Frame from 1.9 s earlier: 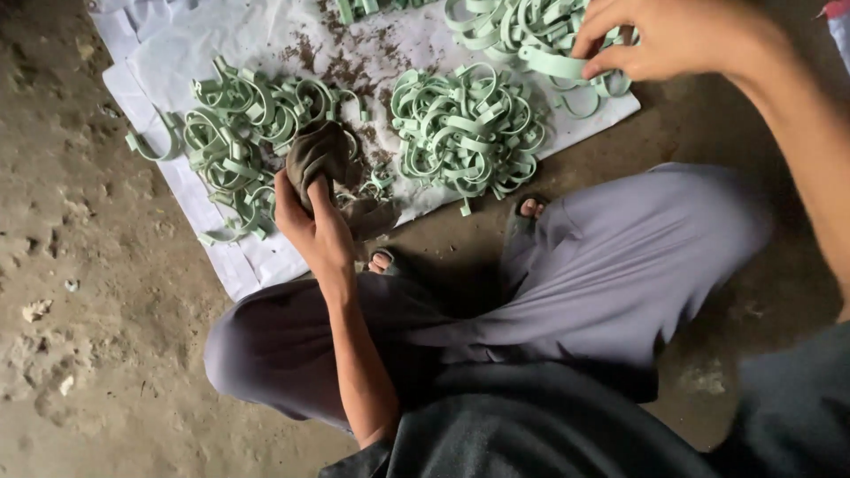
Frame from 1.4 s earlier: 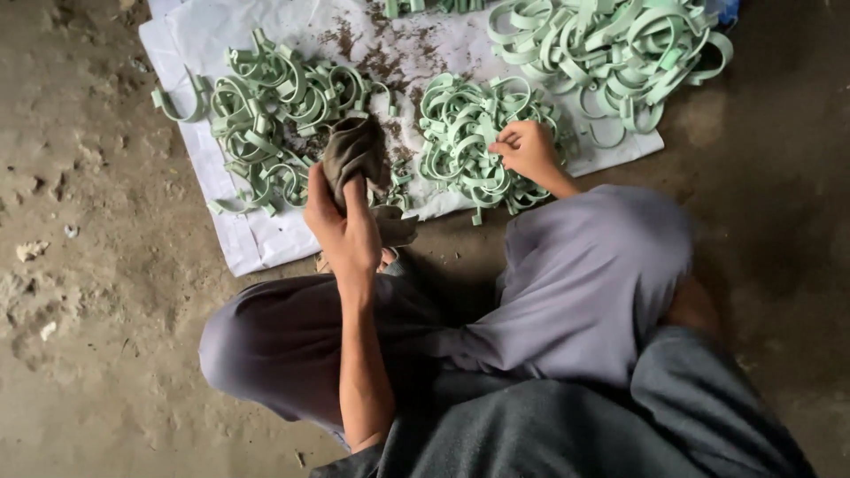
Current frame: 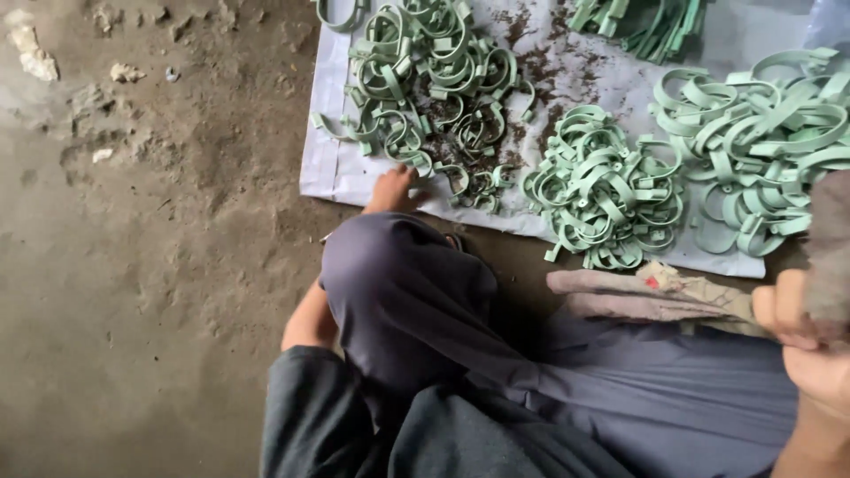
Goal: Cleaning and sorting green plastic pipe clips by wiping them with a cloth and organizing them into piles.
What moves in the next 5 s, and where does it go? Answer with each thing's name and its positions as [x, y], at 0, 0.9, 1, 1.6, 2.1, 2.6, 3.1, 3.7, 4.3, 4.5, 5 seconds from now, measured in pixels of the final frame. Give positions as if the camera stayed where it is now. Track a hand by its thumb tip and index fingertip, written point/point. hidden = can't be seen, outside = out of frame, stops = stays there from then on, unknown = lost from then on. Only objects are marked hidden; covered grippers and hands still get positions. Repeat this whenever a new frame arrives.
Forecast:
dirty brown cloth: [717, 300] [792, 336] [764, 329] [694, 331] [682, 314] [641, 322] [697, 324] [656, 331] [668, 323] [676, 329] [658, 335]
green plastic pipe clip: hidden [564, 194] [600, 243] [653, 253] [641, 249] [635, 235] [630, 273] [677, 278] [670, 261] [675, 263] [680, 282]
left hand: [425, 198]/[414, 173] [551, 265]/[558, 253] [591, 311]/[592, 281] [624, 311]/[642, 271] [612, 307]/[630, 271] [600, 299]/[614, 267] [593, 317]/[622, 310] [624, 359]/[619, 288] [626, 321]/[611, 307] [642, 335]/[624, 314] [610, 317]/[609, 316]
right hand: [789, 338]/[818, 314] [834, 329]/[805, 300] [799, 320]/[765, 296] [683, 332]/[688, 279] [644, 307]/[653, 293] [644, 292]/[644, 294] [726, 279]/[726, 261] [681, 282]/[680, 282] [644, 299]/[643, 286] [647, 308]/[643, 290] [639, 309]/[643, 298]

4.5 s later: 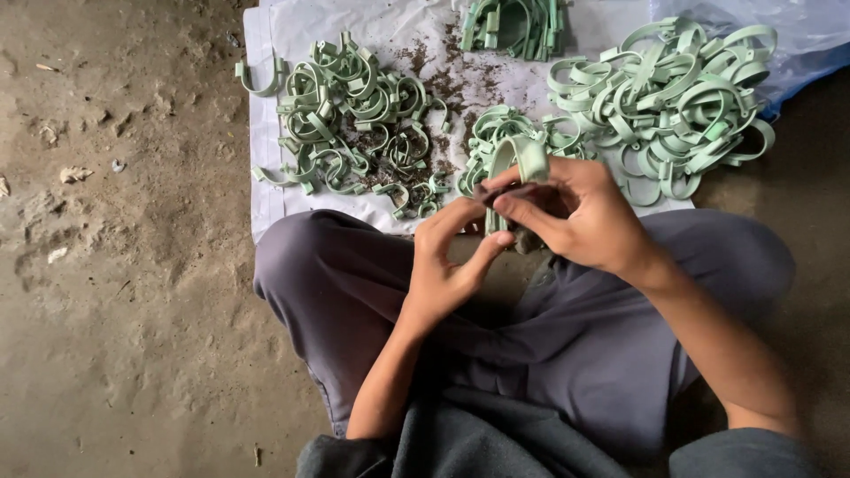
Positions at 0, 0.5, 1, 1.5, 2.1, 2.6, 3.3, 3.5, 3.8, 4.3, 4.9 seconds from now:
dirty brown cloth: [523, 210] [515, 222] [531, 215] [511, 224] [497, 218] [505, 210] [526, 218] [518, 224] [504, 229] [494, 234] [505, 225]
green plastic pipe clip: [507, 157] [524, 176] [536, 163] [484, 156] [486, 159] [454, 169] [470, 184] [483, 177] [480, 174] [470, 169] [475, 185]
left hand: [510, 231]/[496, 221] [489, 230]/[491, 231] [517, 247]/[508, 206] [484, 213]/[478, 206] [483, 216]/[479, 211] [449, 212]/[461, 212] [469, 233]/[471, 221] [484, 230]/[480, 223] [468, 215]/[476, 213] [462, 211]/[471, 222] [466, 216]/[479, 233]
right hand: [495, 199]/[488, 185] [492, 203]/[494, 194] [508, 188]/[510, 174] [486, 210]/[473, 199] [498, 215]/[480, 211] [526, 189]/[508, 151] [537, 220]/[552, 196] [494, 208]/[495, 188] [495, 199]/[471, 188] [482, 212]/[457, 200] [499, 175]/[474, 166]

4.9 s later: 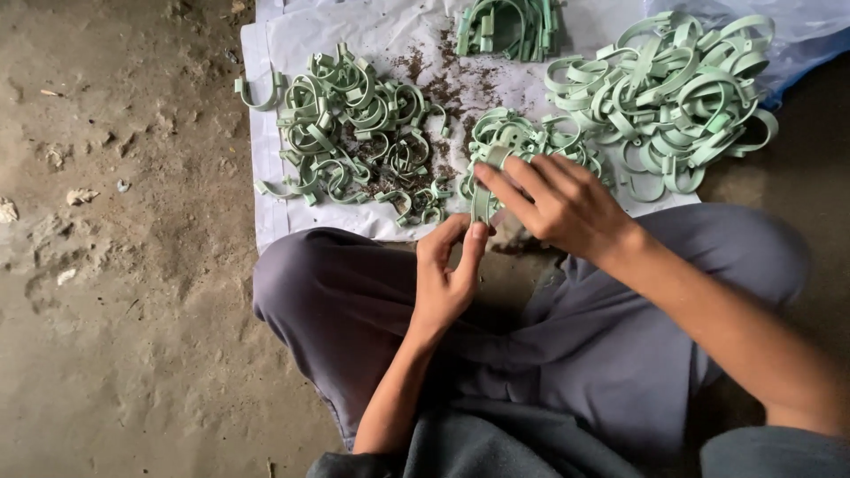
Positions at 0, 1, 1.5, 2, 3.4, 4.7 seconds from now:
dirty brown cloth: [515, 228] [513, 250] [504, 244] [508, 246] [511, 240] [533, 194]
green plastic pipe clip: [483, 190] [490, 196] [490, 176] [487, 217] [480, 208] [472, 189]
left hand: [476, 221]/[489, 238] [480, 219]/[490, 245] [497, 243]/[469, 214] [486, 238]/[486, 249] [494, 231]/[494, 219] [469, 222]/[472, 202]
right hand: [507, 178]/[481, 170] [504, 193]/[489, 179] [493, 211]/[487, 199] [503, 209]/[484, 194] [511, 221]/[487, 205] [504, 218]/[486, 214]

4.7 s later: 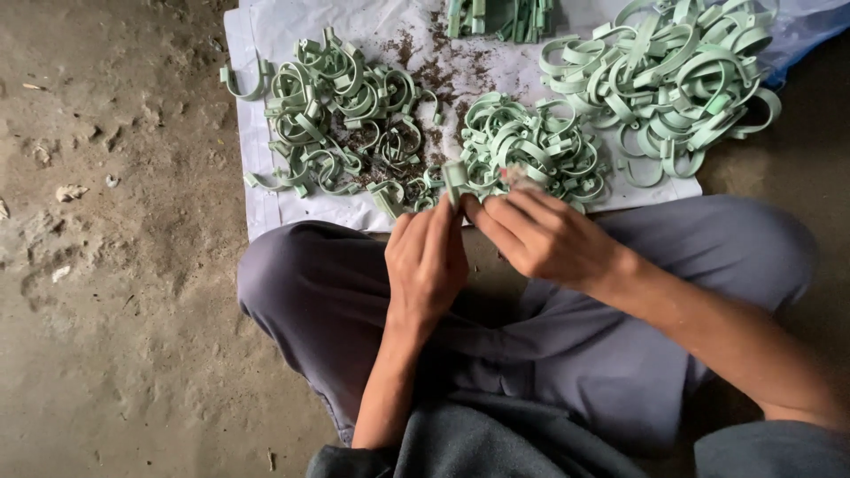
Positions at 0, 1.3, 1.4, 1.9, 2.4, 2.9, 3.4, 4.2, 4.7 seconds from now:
dirty brown cloth: [518, 186] [555, 215] [552, 214] [534, 193] [537, 203] [530, 223] [522, 221] [494, 209] [489, 233]
green plastic pipe clip: [454, 183] [493, 188] [483, 183] [479, 180] [476, 171] [499, 219] [481, 221] [464, 290] [451, 286]
left hand: [452, 217]/[455, 196] [490, 240]/[485, 225] [484, 228]/[483, 221] [485, 226]/[478, 221] [458, 219]/[475, 207] [510, 292]/[498, 245] [494, 244]/[461, 203] [468, 236]/[467, 247] [460, 230]/[456, 238]
right hand: [489, 212]/[471, 208] [568, 129]/[548, 122] [562, 149]/[559, 138] [495, 211]/[479, 208] [523, 178]/[521, 139] [516, 183]/[498, 178] [498, 203]/[497, 210] [490, 249]/[481, 233] [487, 231]/[483, 234]

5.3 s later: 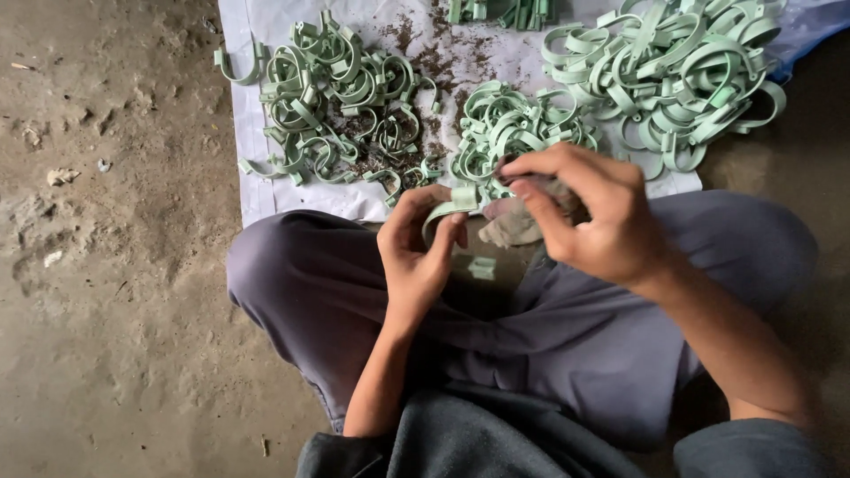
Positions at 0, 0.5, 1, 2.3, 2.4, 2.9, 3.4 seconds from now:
dirty brown cloth: [525, 210] [494, 199] [491, 202] [508, 179] [512, 178] [523, 197] [513, 163]
green plastic pipe clip: [445, 219] [476, 219] [470, 204] [480, 228] [485, 224] [461, 205] [480, 229]
left hand: [461, 209]/[450, 199] [462, 208]/[460, 189] [471, 213]/[455, 182] [482, 226]/[469, 256] [485, 225]/[475, 254] [454, 223]/[453, 238] [472, 243]/[468, 254]
right hand: [515, 187]/[508, 179] [491, 193]/[482, 183] [488, 193]/[483, 188] [500, 194]/[491, 196] [505, 194]/[498, 200] [542, 182]/[517, 182] [500, 206]/[490, 201]

